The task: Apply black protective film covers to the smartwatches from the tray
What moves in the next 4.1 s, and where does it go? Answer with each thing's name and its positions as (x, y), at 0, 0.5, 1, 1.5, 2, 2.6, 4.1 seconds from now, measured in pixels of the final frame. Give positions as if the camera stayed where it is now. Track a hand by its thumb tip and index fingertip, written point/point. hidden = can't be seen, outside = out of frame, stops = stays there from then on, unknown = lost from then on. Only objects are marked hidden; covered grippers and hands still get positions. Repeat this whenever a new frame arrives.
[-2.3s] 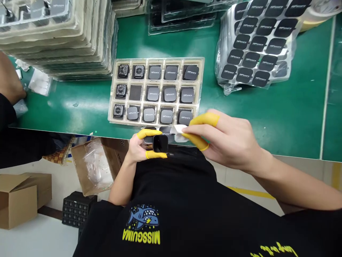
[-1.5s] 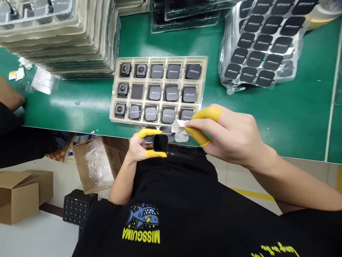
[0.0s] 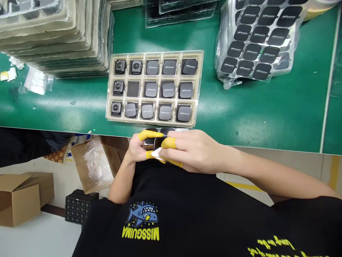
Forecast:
small white cleaning wipe: (158, 153) (176, 124) (166, 126) (163, 151) (179, 130) (186, 113) (195, 122)
left hand: (164, 163)/(161, 135) (162, 161)/(156, 132) (163, 165)/(157, 135) (163, 165)/(157, 133) (161, 163)/(154, 134) (160, 160)/(153, 133) (163, 166)/(157, 135)
right hand: (164, 154)/(164, 156) (186, 124)/(180, 125) (177, 126)/(174, 130) (175, 147)/(173, 151) (188, 129)/(183, 131) (195, 113)/(193, 112) (201, 119)/(200, 120)

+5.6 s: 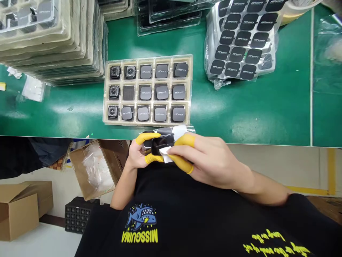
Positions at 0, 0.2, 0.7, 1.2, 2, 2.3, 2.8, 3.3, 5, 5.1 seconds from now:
black smartwatch: (159, 146) (155, 147) (151, 142) (140, 147) (33, 117) (39, 117) (45, 117) (44, 118) (21, 125) (21, 127)
small white cleaning wipe: (166, 153) (157, 150) (176, 129) (138, 143) (1, 50) outside outside hidden (35, 64) (17, 86)
clear film backing strip: (170, 135) (170, 132) (164, 133) (105, 123) (43, 112) (43, 111) (47, 110) (46, 111) (24, 106) (24, 105)
black protective film cover: (166, 133) (166, 132) (160, 132) (102, 123) (39, 113) (41, 112) (46, 111) (45, 111) (20, 111) (20, 110)
left hand: (163, 166)/(158, 136) (165, 164)/(160, 137) (154, 157)/(148, 132) (154, 162)/(148, 137) (32, 116)/(44, 114) (34, 115)/(47, 114) (42, 115)/(52, 114) (42, 116)/(50, 114) (23, 136)/(24, 120) (21, 138)/(22, 118)
right hand: (175, 151)/(169, 153) (162, 149)/(160, 150) (184, 126)/(183, 130) (145, 140)/(141, 142) outside outside outside outside (32, 42)/(27, 54) (19, 71)/(12, 81)

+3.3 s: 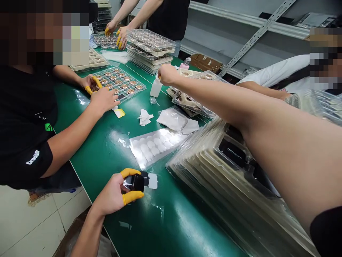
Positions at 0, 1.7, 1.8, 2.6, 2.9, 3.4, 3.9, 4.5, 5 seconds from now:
black smartwatch: (136, 183) outside hidden hidden hidden hidden hidden hidden hidden
clear film backing strip: (148, 181) outside hidden hidden hidden hidden hidden hidden hidden
black protective film cover: (145, 178) outside hidden hidden hidden hidden hidden hidden hidden

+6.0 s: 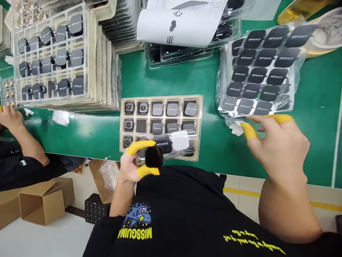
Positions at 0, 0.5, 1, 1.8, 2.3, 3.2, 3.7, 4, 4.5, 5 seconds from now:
black smartwatch: (154, 157) (157, 163) (162, 165) (162, 171) (162, 172) (159, 150) stops
clear film backing strip: (170, 142) (181, 148) (177, 149) (175, 163) (178, 167) (172, 143) (180, 143) stops
black protective film cover: (162, 143) (172, 147) (175, 148) (172, 157) (173, 157) (182, 152) (164, 152) stops
left hand: (160, 175)/(151, 143) (161, 183)/(158, 150) (170, 183)/(167, 154) (170, 191)/(167, 159) (170, 193)/(167, 160) (162, 168)/(158, 140) (162, 175)/(158, 138) stops
right hand: (242, 127)/(243, 120) (186, 148)/(185, 148) (180, 148)/(175, 141) (176, 157)/(171, 149) (177, 156)/(176, 157) (185, 154)/(190, 157) (162, 151)/(169, 152) (160, 154)/(169, 154) stops

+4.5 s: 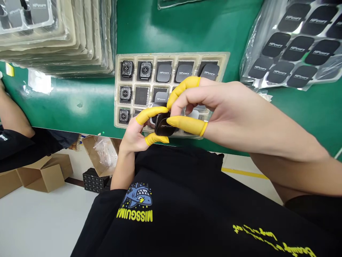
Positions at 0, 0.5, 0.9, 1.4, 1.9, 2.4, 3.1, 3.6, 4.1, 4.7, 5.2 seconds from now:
black smartwatch: (162, 125) (162, 125) (161, 126) (161, 126) (160, 126) (160, 126) (163, 122) (139, 94) stops
black smartwatch: (145, 70) (145, 70) (145, 70) (145, 70) (145, 70) (145, 70) (145, 70) (145, 70) (144, 72) (140, 72) (162, 130)
clear film backing strip: (190, 114) (188, 114) (188, 115) (188, 114) (187, 114) (187, 115) (155, 132) (141, 140) (135, 141) (140, 127) (151, 121)
black protective film cover: (168, 126) (166, 126) (165, 126) (165, 126) (164, 125) (163, 126) (163, 121) (139, 94) stops
left hand: (162, 153)/(163, 110) (164, 152)/(163, 110) (162, 155)/(163, 110) (162, 154)/(163, 111) (162, 152)/(161, 111) (162, 151)/(162, 111) (163, 143)/(159, 113) (127, 145)/(125, 136) (122, 145)/(125, 142) (128, 134)/(136, 133) (157, 139)/(153, 124)
right hand: (163, 126)/(174, 128) (164, 126)/(173, 125) (164, 123)/(173, 126) (161, 125)/(172, 127) (161, 127)/(171, 128) (163, 121)/(170, 125) (156, 127)/(159, 115) (141, 91)/(138, 92) (138, 78)/(145, 71) (140, 79)/(138, 68) (146, 136)/(156, 124)

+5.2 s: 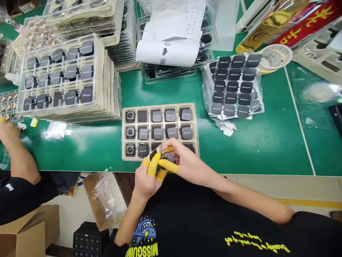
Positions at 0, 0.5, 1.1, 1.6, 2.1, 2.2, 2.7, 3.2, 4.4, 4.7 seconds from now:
black smartwatch: (168, 158) (171, 159) (170, 163) (173, 159) (171, 166) (172, 165) (173, 162) (177, 158) (165, 163) (174, 161)
small white cleaning wipe: (228, 128) (228, 128) (228, 128) (228, 128) (228, 128) (228, 128) (228, 128) (230, 139) (168, 163) (176, 169)
clear film backing strip: (157, 151) (163, 150) (166, 149) (179, 148) (176, 155) (177, 154) (176, 151) (186, 152) (180, 151) (178, 150)
left hand: (165, 167)/(159, 154) (176, 177)/(163, 150) (179, 175)/(169, 152) (179, 175)/(165, 152) (171, 171)/(157, 154) (171, 170)/(158, 154) (174, 170)/(161, 152) (186, 173)/(173, 149) (183, 181)/(177, 153) (183, 178)/(174, 151)
right hand: (156, 164)/(162, 154) (169, 157)/(169, 152) (171, 159)/(173, 162) (214, 153)/(219, 154) outside outside (250, 119)/(247, 117) (229, 136)/(227, 134) (178, 162)/(172, 165) (182, 166)/(177, 167)

